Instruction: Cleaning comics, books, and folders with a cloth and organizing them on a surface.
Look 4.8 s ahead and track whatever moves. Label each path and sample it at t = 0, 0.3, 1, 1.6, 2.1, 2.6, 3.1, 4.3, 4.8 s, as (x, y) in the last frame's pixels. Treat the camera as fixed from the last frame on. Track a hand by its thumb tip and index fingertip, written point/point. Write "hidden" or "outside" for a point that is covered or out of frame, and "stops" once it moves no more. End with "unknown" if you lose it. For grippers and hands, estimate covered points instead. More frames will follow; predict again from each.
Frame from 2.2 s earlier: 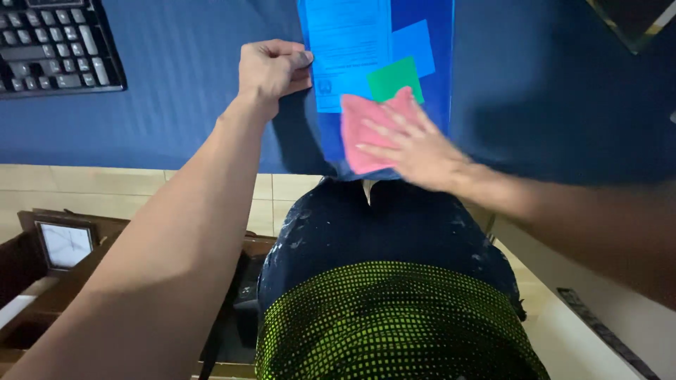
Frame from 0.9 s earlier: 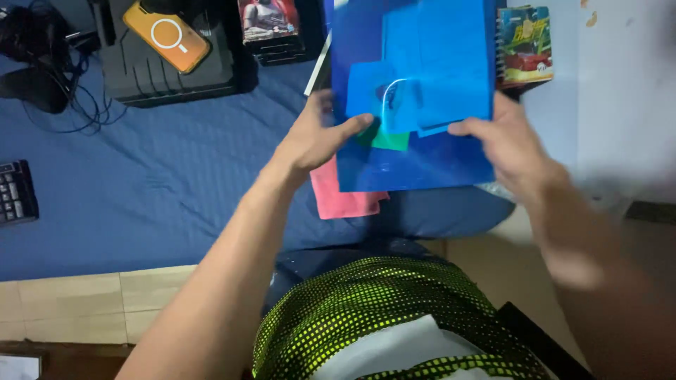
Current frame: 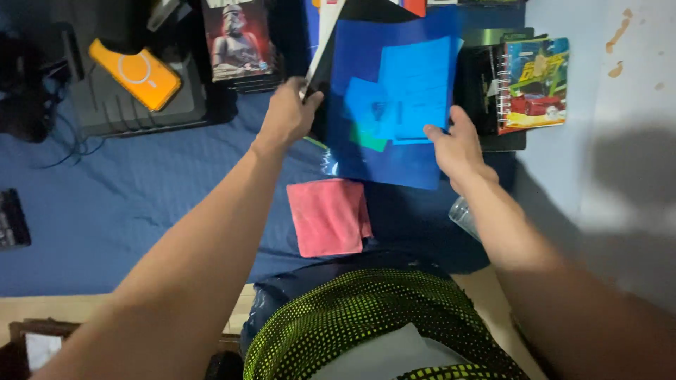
translucent blue plastic folder: (393, 100) (476, 108) (386, 155) (153, 282) stops
black folder with white spine: (336, 47) (360, 83) (181, 199) (58, 287) (112, 286) (106, 271) (42, 308) stops
white Cámara de Comercio Tuluá folder: (315, 142) (336, 161) (268, 182) (184, 251) (235, 232) (290, 206) (241, 238) (231, 212) (270, 225)
left hand: (323, 98)/(311, 87) (333, 121)/(303, 93) (156, 239)/(153, 217) (53, 318)/(62, 291) (126, 303)/(133, 281) (128, 285)/(98, 280) (162, 289)/(198, 261) (197, 228)/(222, 227) (198, 248)/(194, 216)
right hand: (425, 130)/(431, 118) (485, 145)/(500, 134) (450, 167)/(462, 148) (237, 229)/(258, 214) (220, 249)/(225, 249) (307, 228)/(306, 227) (254, 282)/(250, 266) (214, 246)/(241, 220) (304, 228)/(303, 219)

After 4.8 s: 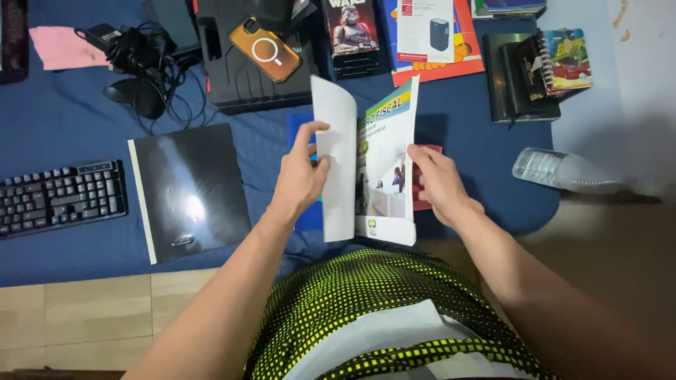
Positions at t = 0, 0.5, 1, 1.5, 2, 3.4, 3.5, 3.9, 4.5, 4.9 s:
translucent blue plastic folder: (300, 132) (300, 132) (300, 132) (300, 132) (300, 132) (300, 132) (300, 132) (300, 132) (322, 151) (320, 163)
white Cámara de Comercio Tuluá folder: (364, 164) (338, 154) (383, 154) (384, 160) (365, 155) (373, 157) (379, 155) (427, 168) (485, 154) (487, 140)
left hand: (328, 158)/(326, 131) (313, 155)/(311, 157) (362, 159)/(367, 160) (367, 167)/(364, 157) (381, 152)/(353, 161) (356, 154)/(365, 163) (367, 158)/(374, 162) (364, 196)/(365, 192) (370, 188)/(345, 171) (363, 199)/(342, 188)
right hand: (413, 148)/(400, 153) (368, 154)/(361, 159) (420, 152)/(406, 152) (420, 154)/(408, 159) (394, 153)/(382, 153) (404, 158)/(394, 156) (410, 156)/(398, 155) (449, 180)/(451, 161) (520, 160)/(520, 147) (522, 144)/(516, 126)

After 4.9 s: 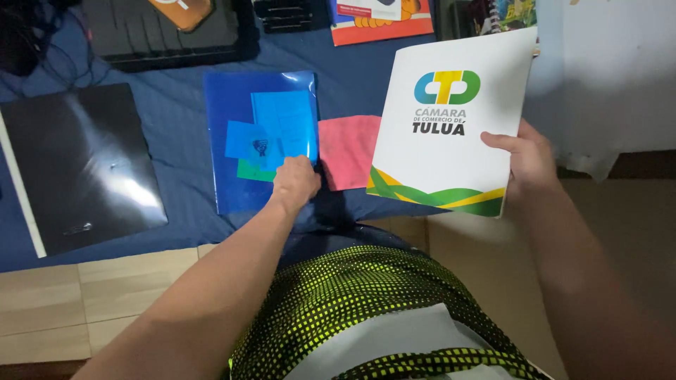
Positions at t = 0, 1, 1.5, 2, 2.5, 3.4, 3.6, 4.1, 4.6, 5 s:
translucent blue plastic folder: (262, 140) (241, 149) (247, 156) (235, 148) (225, 142) (290, 141) (291, 142) (299, 167) (300, 165) (233, 169)
black folder with white spine: (79, 167) (79, 167) (79, 167) (79, 167) (79, 167) (79, 167) (79, 167) (137, 155) (152, 159) (112, 198)
white Cámara de Comercio Tuluá folder: (449, 127) (401, 126) (389, 143) (359, 120) (345, 114) (300, 135) (302, 137) (319, 158) (347, 143) (299, 136)
left hand: (316, 179)/(294, 165) (164, 176)/(150, 179) (173, 181)/(142, 175) (170, 185)/(141, 176) (163, 185)/(137, 176) (261, 172)/(249, 163) (266, 171)/(243, 163) (224, 173)/(186, 156) (220, 177)/(191, 178) (141, 193)/(135, 191)
right hand: (485, 137)/(483, 112) (432, 135)/(429, 111) (422, 147)/(418, 121) (393, 123)/(384, 98) (375, 117)/(370, 91) (350, 118)/(346, 131) (334, 134)/(335, 136) (338, 165)/(335, 158) (367, 156)/(377, 123) (325, 150)/(331, 126)

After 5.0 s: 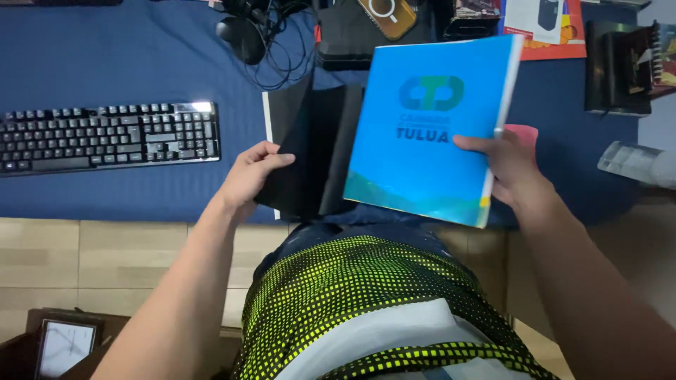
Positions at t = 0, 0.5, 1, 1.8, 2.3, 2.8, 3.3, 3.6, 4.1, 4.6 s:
translucent blue plastic folder: (428, 129) (356, 143) (427, 104) (608, 127) (671, 86) (581, 67) (538, 40) (576, 26) outside outside
black folder with white spine: (306, 148) (293, 132) (358, 111) (549, 109) (608, 83) (511, 70) (460, 57) (488, 35) outside outside
white Cámara de Comercio Tuluá folder: (428, 129) (356, 142) (432, 113) (619, 127) outside (592, 64) (549, 35) (588, 22) outside outside
red and blue Garfield folder: (549, 42) (549, 42) (549, 42) (549, 42) (549, 42) (549, 42) (507, 30) outside outside (519, 87)
white instruction manual: (533, 19) (533, 19) (533, 19) (533, 19) (533, 19) (533, 19) outside outside outside (545, 54)
left hand: (294, 159)/(286, 157) (284, 141)/(287, 145) (318, 116)/(328, 129) (501, 120)/(494, 117) (515, 147)/(503, 159) (489, 64)/(481, 70) (444, 53)/(437, 58) (468, 29)/(458, 36) outside (457, 103)/(446, 102)
right hand: (457, 140)/(455, 124) (365, 149)/(364, 142) (405, 137)/(394, 129) (571, 141)/(560, 139) (634, 103)/(643, 110) (558, 54)/(548, 59) (520, 15)/(541, 0) outside outside (538, 92)/(516, 88)

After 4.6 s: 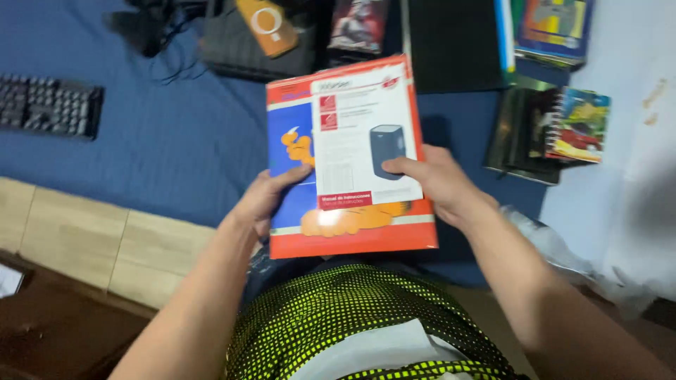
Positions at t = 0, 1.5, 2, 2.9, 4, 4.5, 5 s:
pink cleaning cloth: hidden (212, 180) (210, 132) (77, 120) (125, 100) (166, 3) (159, 63)
red and blue Garfield folder: (349, 164) (227, 163) (220, 179) (187, 120) (215, 138) (183, 83) (134, 46)
white instruction manual: (364, 137) (290, 144) stops
left hand: (307, 167)/(315, 160) (182, 158)/(202, 164) (177, 157)/(206, 172) (67, 70)/(149, 73) (35, 70)/(150, 73) outside/(82, 16) outside
right hand: (390, 166)/(381, 156) (217, 221)/(209, 184) (225, 146)/(220, 125) (142, 156)/(97, 134) (172, 156)/(142, 148) (211, 87)/(184, 61) (192, 129)/(152, 90)

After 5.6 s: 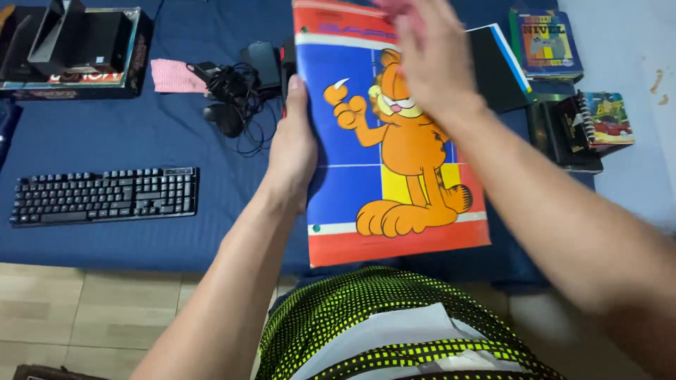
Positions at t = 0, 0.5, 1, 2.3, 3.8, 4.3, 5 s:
pink cleaning cloth: (399, 13) (278, 205) (471, 159) (451, 218) (414, 190) (388, 192) (443, 200)
red and blue Garfield folder: (391, 135) (330, 111) (350, 130) (316, 201) (285, 205) stops
clear spray bottle: (602, 218) (602, 218) (602, 218) (602, 218) (498, 182) (487, 199) (588, 273)
left hand: (292, 82)/(331, 98) (241, 84)/(278, 80) (279, 66)/(310, 87) (290, 186)/(280, 181) (402, 168)/(406, 168) (366, 171)/(374, 168) (395, 165)/(429, 168)
right hand: (398, 24)/(383, 10) (309, 208)/(290, 195) (480, 148)/(481, 132) (468, 202)/(452, 195) (496, 190)/(515, 168) (456, 194)/(453, 185) (543, 249)/(538, 245)

